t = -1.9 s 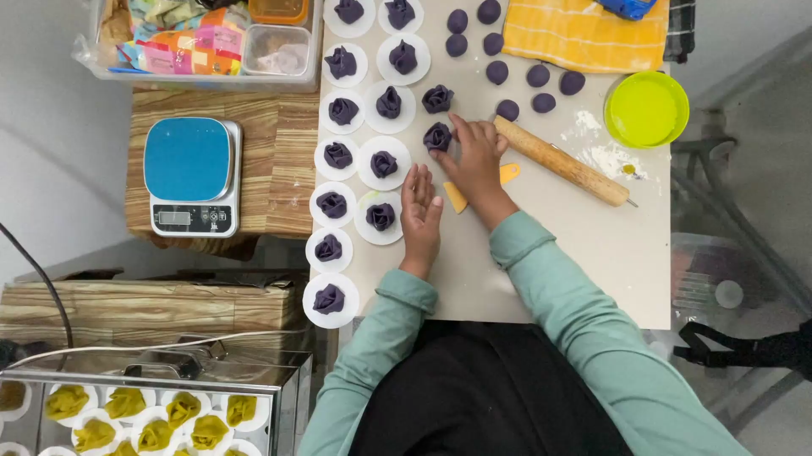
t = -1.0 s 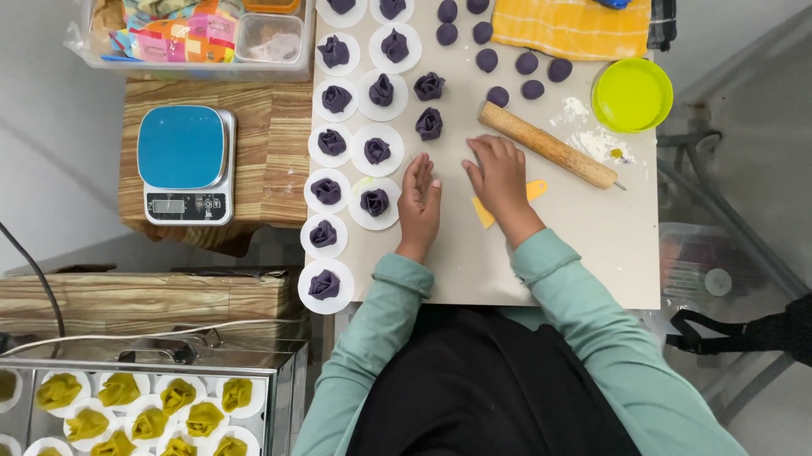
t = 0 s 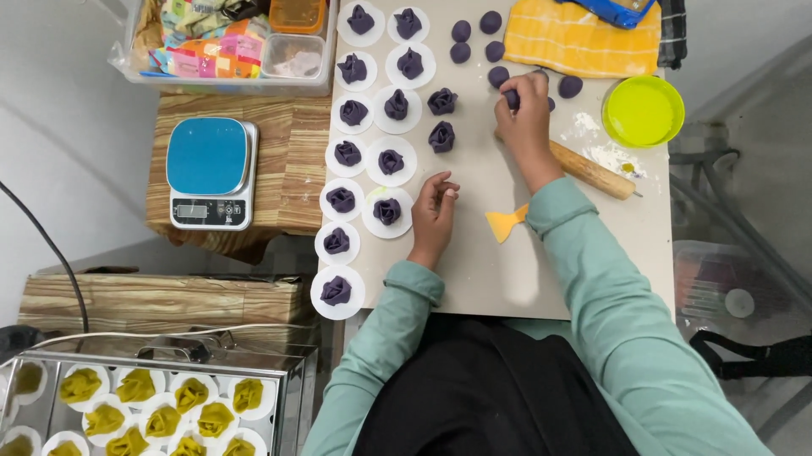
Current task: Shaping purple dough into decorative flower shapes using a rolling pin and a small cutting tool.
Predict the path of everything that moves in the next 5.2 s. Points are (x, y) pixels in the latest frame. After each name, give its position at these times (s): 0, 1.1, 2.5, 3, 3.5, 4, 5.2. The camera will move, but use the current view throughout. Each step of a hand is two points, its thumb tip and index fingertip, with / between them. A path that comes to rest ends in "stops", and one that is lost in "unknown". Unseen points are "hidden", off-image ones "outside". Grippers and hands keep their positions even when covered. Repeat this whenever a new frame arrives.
purple dough ball: (513, 99) (472, 213) (480, 219) (490, 219) (489, 225) (482, 227) (487, 232)
yellow plastic scraper: (523, 215) (574, 230) (571, 218) stops
left hand: (449, 190)/(450, 174) (478, 222)/(470, 210) (478, 215)/(486, 197) (497, 229)/(486, 214) (497, 233)/(487, 228) (490, 222)/(479, 241) (481, 227)/(472, 241)
right hand: (507, 98)/(507, 92) (516, 225)/(520, 203) (475, 226)/(476, 205) (506, 212)/(487, 227) (499, 216)/(495, 236) (502, 228)/(487, 245) (486, 230)/(487, 242)

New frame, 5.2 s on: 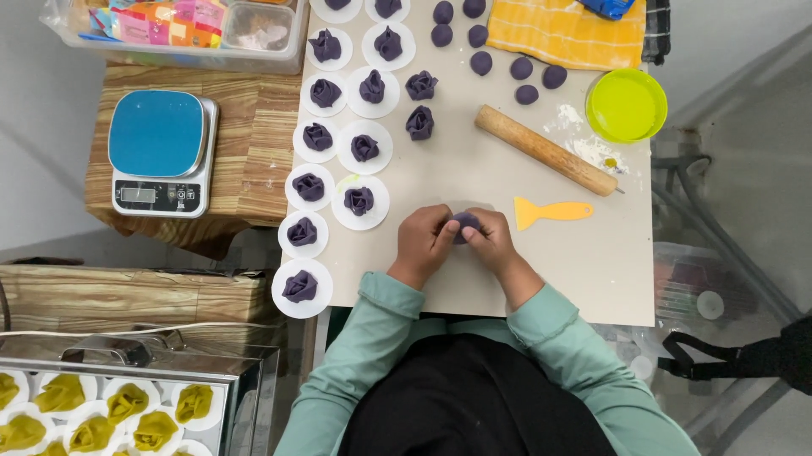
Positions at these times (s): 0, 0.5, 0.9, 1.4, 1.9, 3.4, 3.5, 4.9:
purple dough ball: (463, 225) (455, 224) (454, 225) (469, 218) (466, 219) (459, 217) (458, 214) (447, 236)
left hand: (457, 219)/(447, 235) (458, 213)/(447, 234) (465, 220)/(450, 242) (463, 217)/(451, 237) (478, 232)/(456, 233) (456, 209)/(453, 209) (452, 208)/(449, 208) (443, 200)/(434, 232)
right hand: (462, 223)/(463, 236) (461, 219)/(459, 237) (462, 218)/(462, 239) (488, 201)/(472, 218) (480, 205)/(467, 218) (471, 217)/(475, 177) (459, 217)/(460, 196) (434, 236)/(441, 232)

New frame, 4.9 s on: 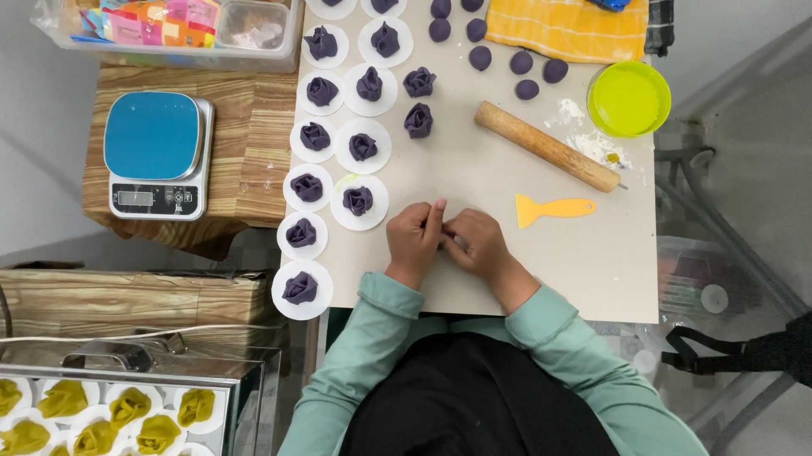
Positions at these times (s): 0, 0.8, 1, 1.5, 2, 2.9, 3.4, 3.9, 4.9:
purple dough ball: (447, 237) (441, 241) (432, 240) (441, 246) (439, 237) (453, 213) (462, 211) stops
left hand: (442, 201)/(433, 233) (432, 215)/(429, 236) (407, 202)/(420, 232) (431, 211)/(428, 240) (421, 203)/(431, 222) (453, 205)/(453, 204) (444, 208)/(447, 175) (444, 204)/(464, 204) (444, 192)/(469, 189)
right hand: (433, 237)/(440, 232) (433, 253)/(443, 244) (421, 254)/(437, 246) (430, 250)/(448, 251) (432, 244)/(453, 247) (449, 216)/(449, 219) (461, 214)/(460, 224) (452, 215)/(444, 209) (464, 198)/(459, 221)

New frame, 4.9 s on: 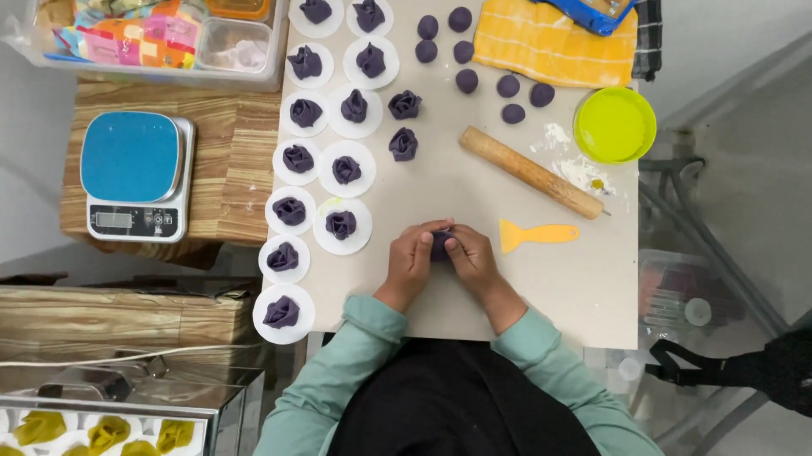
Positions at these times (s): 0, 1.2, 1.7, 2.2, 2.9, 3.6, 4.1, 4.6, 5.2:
left hand: (426, 229)/(451, 224) (436, 238)/(436, 235) (436, 238)/(433, 229) (445, 248)/(443, 252) (445, 246)/(431, 224) (440, 245)/(436, 242) (441, 248)/(441, 244) (430, 235)/(432, 241) (441, 239)/(437, 233)
right hand: (445, 235)/(442, 254) (448, 233)/(444, 232) (447, 233)/(443, 231) (453, 233)/(447, 230) (451, 236)/(447, 234) (452, 239)/(445, 233) (447, 240)/(444, 236) (474, 227)/(453, 210) (445, 233)/(447, 234)

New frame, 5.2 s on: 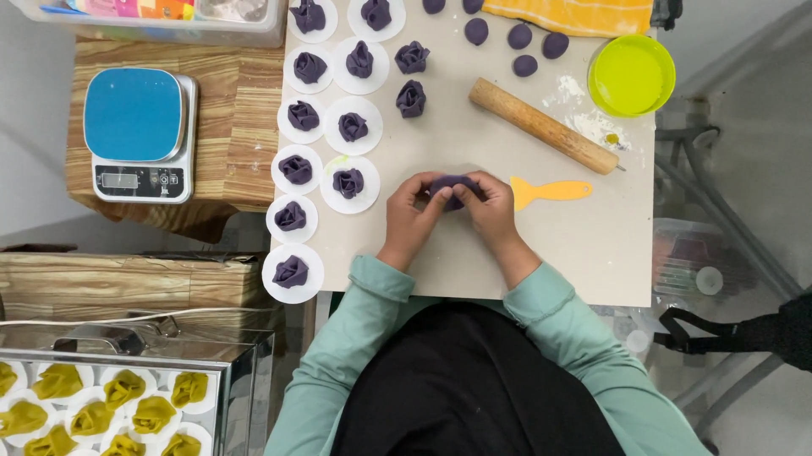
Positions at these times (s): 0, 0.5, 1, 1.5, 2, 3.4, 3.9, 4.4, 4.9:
left hand: (450, 186)/(446, 182) (455, 198)/(450, 194) (449, 204)/(451, 202) (449, 198)/(447, 194) (450, 194)/(446, 190) (454, 197)/(446, 185) (448, 191)/(443, 186) (444, 190)/(441, 195) (454, 195)/(447, 175)
right hand: (455, 183)/(456, 186) (455, 184)/(453, 183) (449, 191)/(449, 184) (452, 200)/(455, 167) (455, 183)/(458, 179) (470, 181)/(464, 183) (451, 190)/(456, 192) (458, 194)/(455, 171) (465, 183)/(461, 188)

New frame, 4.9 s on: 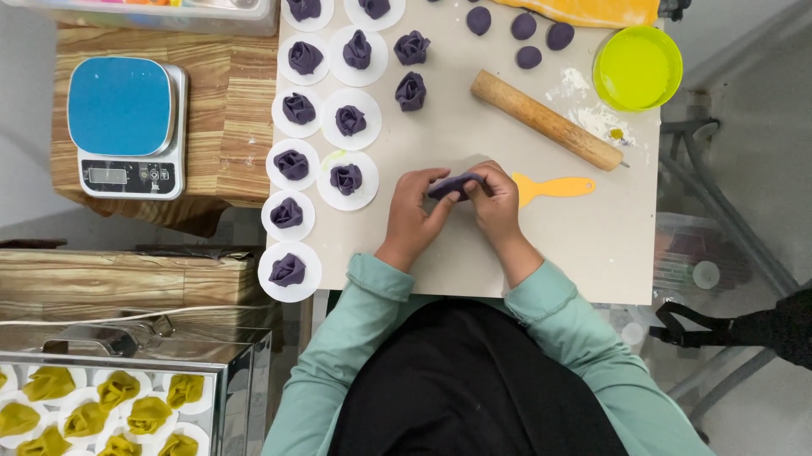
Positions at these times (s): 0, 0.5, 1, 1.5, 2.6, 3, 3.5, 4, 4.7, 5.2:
yellow plastic scraper: (553, 187) (553, 187) (553, 187) (553, 187) (553, 187) (553, 187) (553, 187) (553, 187) (553, 187) (587, 204)
left hand: (456, 193)/(448, 172) (462, 198)/(453, 185) (450, 196)/(445, 169) (450, 194)/(444, 199) (454, 194)/(449, 191) (449, 187)/(442, 188) (457, 195)/(449, 193) (442, 177)/(436, 168) (460, 203)/(434, 157) (495, 248)/(463, 182)
right hand: (467, 180)/(463, 184) (469, 182)/(460, 180) (484, 176)/(462, 183) (481, 180)/(463, 158) (479, 170)/(463, 179) (462, 183)/(459, 188) (464, 180)/(459, 194) (472, 178)/(451, 182) (465, 193)/(467, 172) (533, 216)/(543, 190)

